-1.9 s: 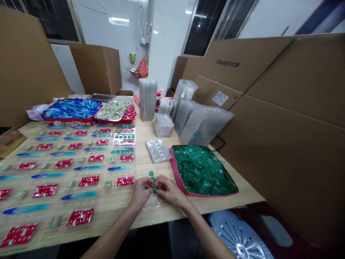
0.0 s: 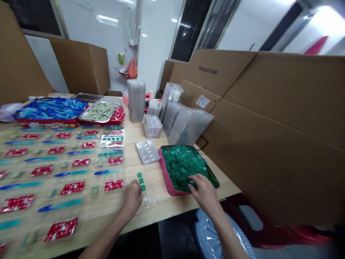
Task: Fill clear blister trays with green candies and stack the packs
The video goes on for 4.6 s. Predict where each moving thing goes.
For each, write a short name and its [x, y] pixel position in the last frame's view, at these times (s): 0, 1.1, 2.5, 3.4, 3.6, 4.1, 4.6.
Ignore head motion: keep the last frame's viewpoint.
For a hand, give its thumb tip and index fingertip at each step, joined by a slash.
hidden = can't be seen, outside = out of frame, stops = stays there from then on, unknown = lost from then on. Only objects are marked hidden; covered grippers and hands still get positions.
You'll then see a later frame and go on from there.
green square candy: hidden hidden hidden [154, 201] [154, 196] [152, 196] [164, 189]
left hand: [136, 192]/[141, 195] [139, 197]/[140, 195] [139, 197]/[140, 197] [137, 199]/[140, 196] [142, 198]/[142, 197] [154, 203]/[150, 206] [145, 205]/[144, 208]
right hand: [189, 183]/[185, 180] [149, 200]/[145, 200] [180, 184]/[175, 182] [154, 200]/[154, 198] [154, 194]/[154, 194] [153, 197]/[153, 192] [162, 190]/[163, 186]

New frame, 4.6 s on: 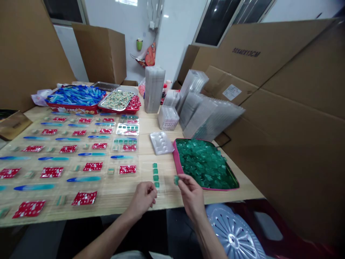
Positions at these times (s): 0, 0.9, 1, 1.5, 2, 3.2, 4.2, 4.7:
clear blister tray: [156, 180] [156, 180] [156, 180] [156, 180] [156, 180] [133, 169] [127, 163] [120, 140]
blister pack with red packet and blue tool: [123, 166] [123, 166] [123, 166] [123, 166] [123, 166] [123, 166] [133, 167] [125, 145]
green square candy: [176, 180] [160, 189] [159, 190] [160, 190] [160, 191] hidden hidden hidden
left hand: [157, 191]/[156, 194] [150, 182]/[152, 181] [150, 182]/[152, 179] [150, 174]/[154, 178] [149, 199]/[155, 199] [120, 173]/[120, 178] [118, 172]/[122, 168] [113, 147]/[114, 141]
right hand: [176, 180]/[177, 176] [161, 188]/[155, 183] [159, 185]/[153, 181] [154, 178]/[151, 183] [156, 128]/[152, 129] [150, 170]/[149, 165] [146, 163]/[145, 164] [137, 142]/[135, 142]

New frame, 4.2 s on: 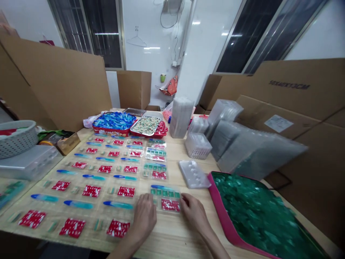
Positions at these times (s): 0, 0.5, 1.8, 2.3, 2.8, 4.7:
clear blister tray: [165, 197] [157, 170] [160, 159] [159, 153] [161, 160] [165, 151]
blister pack with red packet and blue tool: [165, 201] [157, 173] [159, 163] [159, 155] [161, 162] [165, 153]
filled blister pack: [155, 171] [155, 171] [160, 165] [159, 156] [161, 162] [167, 153]
filled blister pack: [156, 155] [156, 155] [156, 155] [159, 159] [161, 165] [166, 160]
left hand: [151, 203]/[154, 199] [146, 174]/[146, 167] [151, 160]/[148, 155] unknown
right hand: [181, 199]/[178, 198] [170, 171]/[167, 171] [172, 160]/[170, 156] [170, 152]/[167, 152] [172, 158]/[170, 158] [179, 151]/[175, 150]

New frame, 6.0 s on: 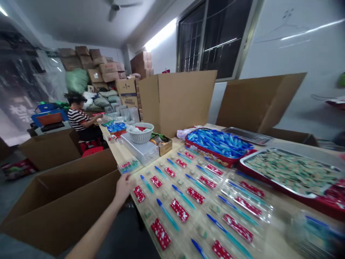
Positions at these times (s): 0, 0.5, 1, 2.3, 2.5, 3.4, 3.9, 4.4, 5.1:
filled blister pack: [128, 166] [127, 167] [144, 171] outside outside outside outside stops
left hand: [134, 180]/[133, 176] [118, 164]/[118, 166] [134, 178]/[131, 177] outside outside [321, 228]/[311, 223] outside/[274, 251] outside outside

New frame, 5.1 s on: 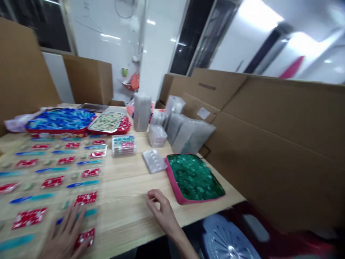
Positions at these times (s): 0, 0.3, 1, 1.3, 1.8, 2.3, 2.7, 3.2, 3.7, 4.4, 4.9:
clear blister tray: hidden hidden hidden hidden hidden hidden hidden [150, 163] [149, 164] [146, 211] [146, 213]
left hand: [88, 234]/[87, 210] [96, 233]/[95, 210] [84, 233]/[86, 208] [89, 229]/[89, 203] [138, 208]/[136, 187] [145, 199]/[144, 177] [146, 197]/[145, 176] [148, 196]/[145, 176] [145, 196]/[144, 175] [148, 226]/[150, 205] [148, 229]/[149, 205]
right hand: [150, 201]/[148, 199] [177, 192]/[174, 191] [152, 170]/[151, 169] [144, 175]/[145, 176] [146, 174]/[146, 177] [147, 172]/[146, 177] [147, 172]/[147, 176] [148, 173]/[147, 177] [150, 171]/[147, 173] [185, 180]/[181, 180] [178, 185]/[175, 181]

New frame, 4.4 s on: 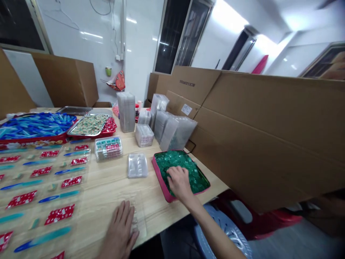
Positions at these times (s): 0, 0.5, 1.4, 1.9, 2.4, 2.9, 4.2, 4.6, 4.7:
clear blister tray: [133, 214] [133, 217] [132, 219] [132, 216] [129, 214] [127, 214] [116, 220] stops
green square candy: hidden [159, 180] [132, 194] [132, 195] [114, 196] stops
green square candy: hidden hidden hidden hidden hidden hidden [156, 181] [150, 186] [146, 190]
left hand: [136, 230]/[136, 208] [136, 233]/[136, 208] [135, 234]/[135, 208] [135, 232]/[136, 209] [131, 231]/[131, 208] [127, 230]/[128, 207] [136, 192]/[137, 181] [134, 192]/[133, 180] [134, 191]/[133, 179]
right hand: [169, 177]/[166, 177] [162, 183]/[159, 180] [133, 196]/[133, 201] [133, 197]/[130, 190] [170, 169]/[168, 171] [164, 173]/[161, 174] [158, 181]/[156, 182] [153, 186]/[151, 188] [149, 189]/[147, 192]

